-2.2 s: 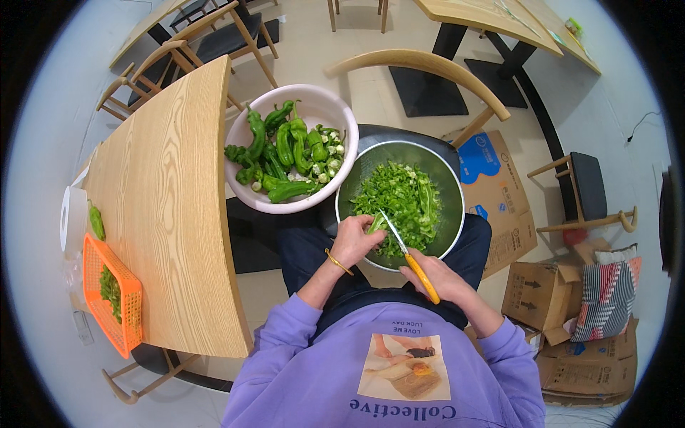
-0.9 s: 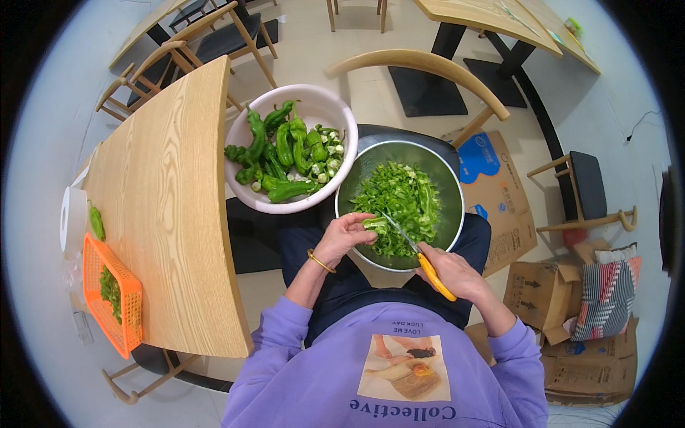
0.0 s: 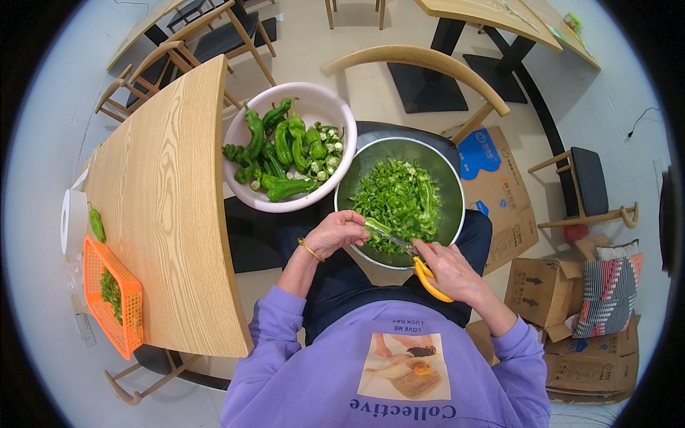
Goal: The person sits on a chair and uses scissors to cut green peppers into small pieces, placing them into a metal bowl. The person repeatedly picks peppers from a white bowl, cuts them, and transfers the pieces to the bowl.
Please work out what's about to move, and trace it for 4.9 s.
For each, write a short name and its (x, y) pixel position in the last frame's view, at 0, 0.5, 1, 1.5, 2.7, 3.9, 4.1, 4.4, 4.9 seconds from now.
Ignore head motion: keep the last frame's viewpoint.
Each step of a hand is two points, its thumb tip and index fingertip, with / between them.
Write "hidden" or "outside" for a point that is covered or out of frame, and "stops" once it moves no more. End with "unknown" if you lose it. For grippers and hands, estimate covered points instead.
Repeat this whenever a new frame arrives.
left hand: (367, 233)/(366, 224) (369, 221)/(368, 220) (367, 216)/(364, 215) (370, 220)/(370, 219) (368, 220)/(369, 214) (369, 216)/(368, 213) (372, 221)/(369, 217) (366, 213)/(364, 210) (370, 217)/(369, 212)
right hand: (421, 269)/(417, 241) (419, 267)/(417, 241) (413, 269)/(417, 243) (410, 267)/(411, 242) (409, 272)/(412, 247) (404, 275)/(406, 254) (402, 272)/(403, 253) (408, 273)/(409, 250) (408, 273)/(408, 249)

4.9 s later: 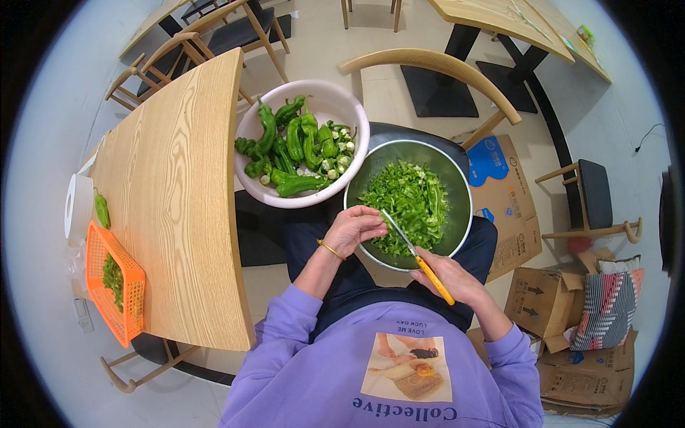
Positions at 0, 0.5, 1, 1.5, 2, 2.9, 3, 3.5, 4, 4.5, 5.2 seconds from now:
yellow and red handled scissors: (416, 257) (417, 256) (414, 253) (451, 259) (472, 261) (453, 246) (449, 241) (437, 239) (432, 237) (450, 233) (419, 251)
long slit green pepper: (433, 197) (433, 197) (433, 197) (433, 197) (441, 211) (408, 184) (407, 192) (398, 234) (393, 236) (388, 205) (381, 198)
left hand: (378, 217)/(377, 213) (379, 214)/(377, 211) (382, 217)/(379, 214) (399, 196)/(416, 188) (424, 201)/(440, 198) (411, 201)/(399, 171) (414, 210)/(405, 178) (409, 207)/(397, 197) (407, 207)/(404, 205) (391, 187)/(390, 173) (383, 200)/(391, 186)
right hand: (413, 275)/(415, 251) (414, 275)/(415, 251) (413, 272)/(414, 252) (444, 277)/(442, 271) (464, 276)/(460, 267) (444, 263)/(451, 241) (440, 259)/(446, 236) (431, 255)/(441, 230) (427, 253)/(437, 229) (441, 248)/(452, 228) (417, 264)/(422, 275)

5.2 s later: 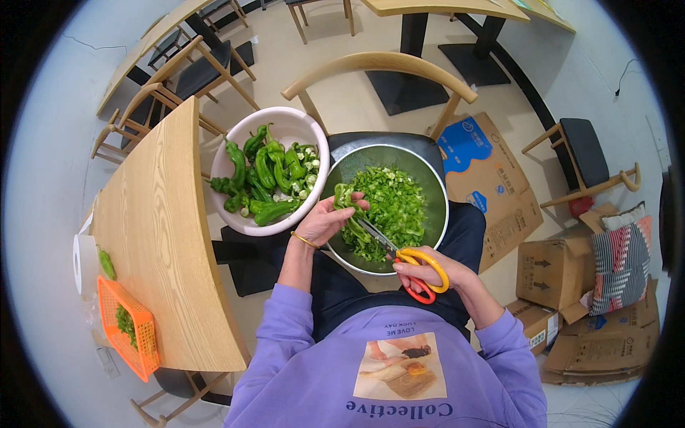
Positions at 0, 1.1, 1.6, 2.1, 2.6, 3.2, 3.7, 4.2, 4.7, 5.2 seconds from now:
long slit green pepper: (348, 210) (345, 214) (359, 247) (354, 248) (358, 245) (356, 243) (360, 244) (358, 245) stops
left hand: (352, 211)/(360, 194) (343, 189)/(353, 193) (356, 220)/(369, 219) (353, 216)/(369, 222) (353, 218)/(367, 221) (352, 216)/(365, 219) (358, 220)/(369, 221) (359, 220)/(366, 221) (356, 219)/(362, 220) (354, 226)/(366, 231)
right hand: (394, 266)/(403, 276) (405, 273)/(407, 276) (394, 261)/(397, 245) (389, 265)/(396, 250) (398, 270)/(402, 246) (396, 269)/(396, 255) (393, 266)/(397, 245) (396, 271)/(398, 251) (398, 273)/(400, 256) (394, 269)/(396, 248)

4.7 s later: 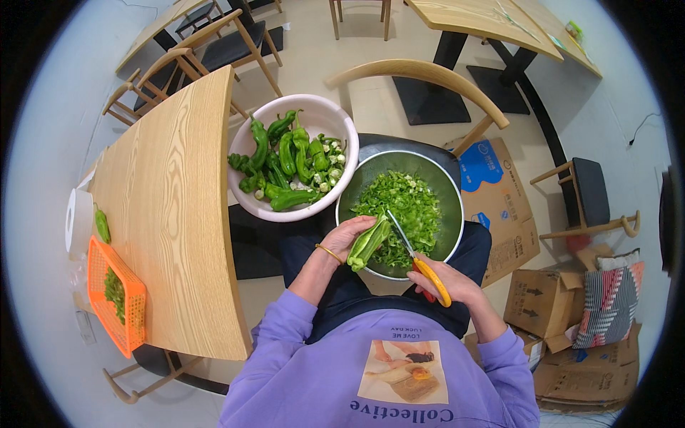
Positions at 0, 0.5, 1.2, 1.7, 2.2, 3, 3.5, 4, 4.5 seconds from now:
long slit green pepper: (369, 243) (370, 243) (374, 245) (380, 244) (381, 242) (379, 242) (380, 240) (383, 233) (384, 234)

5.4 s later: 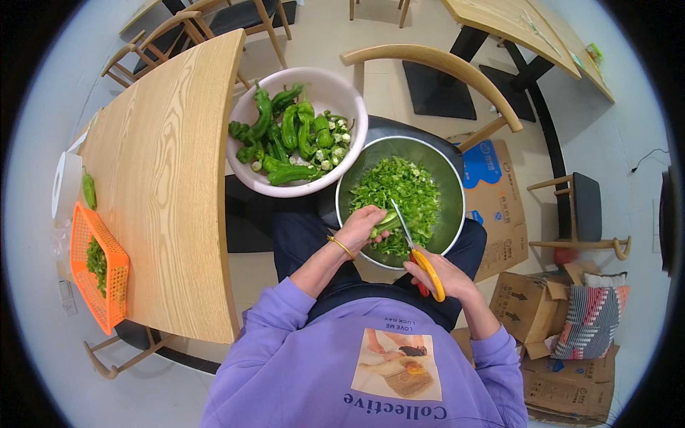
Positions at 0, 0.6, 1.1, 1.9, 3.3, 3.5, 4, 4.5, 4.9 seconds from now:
left hand: (383, 210)/(387, 216) (380, 208)/(383, 213) (369, 219)/(374, 211) (376, 231)/(373, 210) (384, 233)/(381, 217) (382, 231)/(378, 214) (381, 231)/(376, 212) (382, 229)/(374, 209) (384, 231)/(376, 215)

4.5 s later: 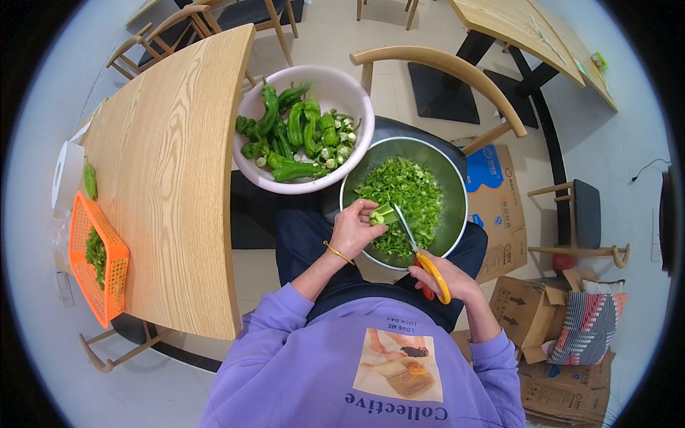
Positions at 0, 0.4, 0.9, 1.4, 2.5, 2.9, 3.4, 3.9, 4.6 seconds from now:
right hand: (411, 269)/(412, 255) (407, 269)/(410, 253) (408, 271)/(410, 258) (404, 264)/(407, 249) (420, 266)/(424, 240) (416, 266)/(420, 241) (408, 271)/(416, 247) stops

